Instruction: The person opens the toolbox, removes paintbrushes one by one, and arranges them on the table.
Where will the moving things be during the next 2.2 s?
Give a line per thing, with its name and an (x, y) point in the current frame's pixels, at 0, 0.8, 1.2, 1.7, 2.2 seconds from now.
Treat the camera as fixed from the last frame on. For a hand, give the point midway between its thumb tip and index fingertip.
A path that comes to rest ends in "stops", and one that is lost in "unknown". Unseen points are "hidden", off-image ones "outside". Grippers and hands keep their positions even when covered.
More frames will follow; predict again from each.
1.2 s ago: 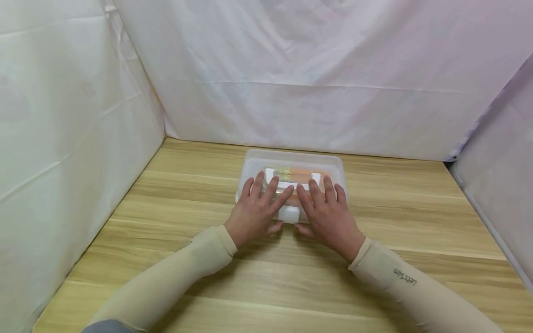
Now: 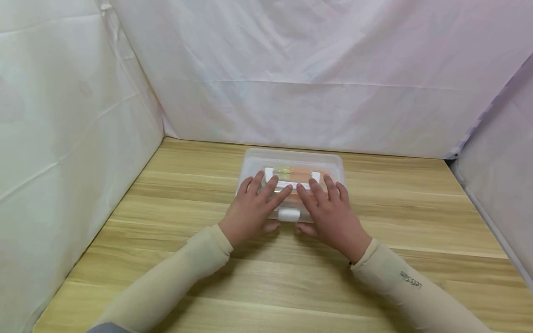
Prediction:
left hand: (285, 207) (284, 202) (283, 210) (282, 209) (274, 204)
right hand: (301, 208) (305, 205) (303, 210) (302, 209) (321, 194)

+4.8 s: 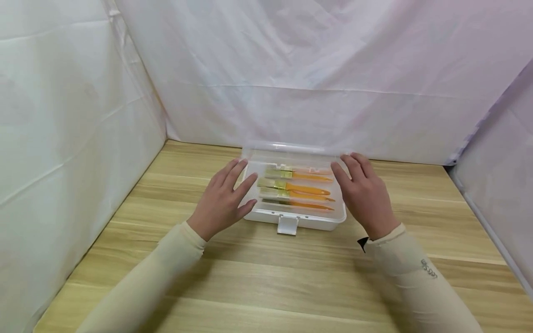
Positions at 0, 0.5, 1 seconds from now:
right hand: (343, 168) (343, 157) (343, 143)

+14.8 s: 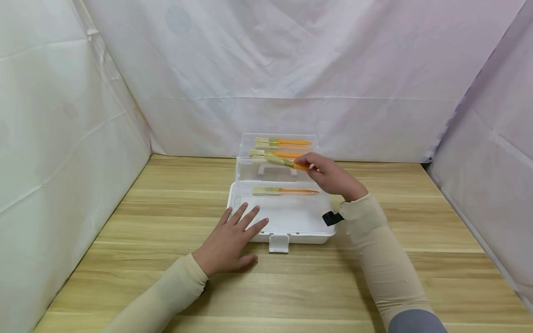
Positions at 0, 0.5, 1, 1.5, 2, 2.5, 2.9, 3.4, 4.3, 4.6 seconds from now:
orange-handled paintbrush: (296, 166) (312, 163) (335, 159) (348, 160) (353, 166) (352, 172) (351, 175) stops
right hand: (302, 167) (318, 164) (341, 160) (355, 162) (362, 168) (361, 173) (360, 176) (359, 170) (317, 167) (300, 178)

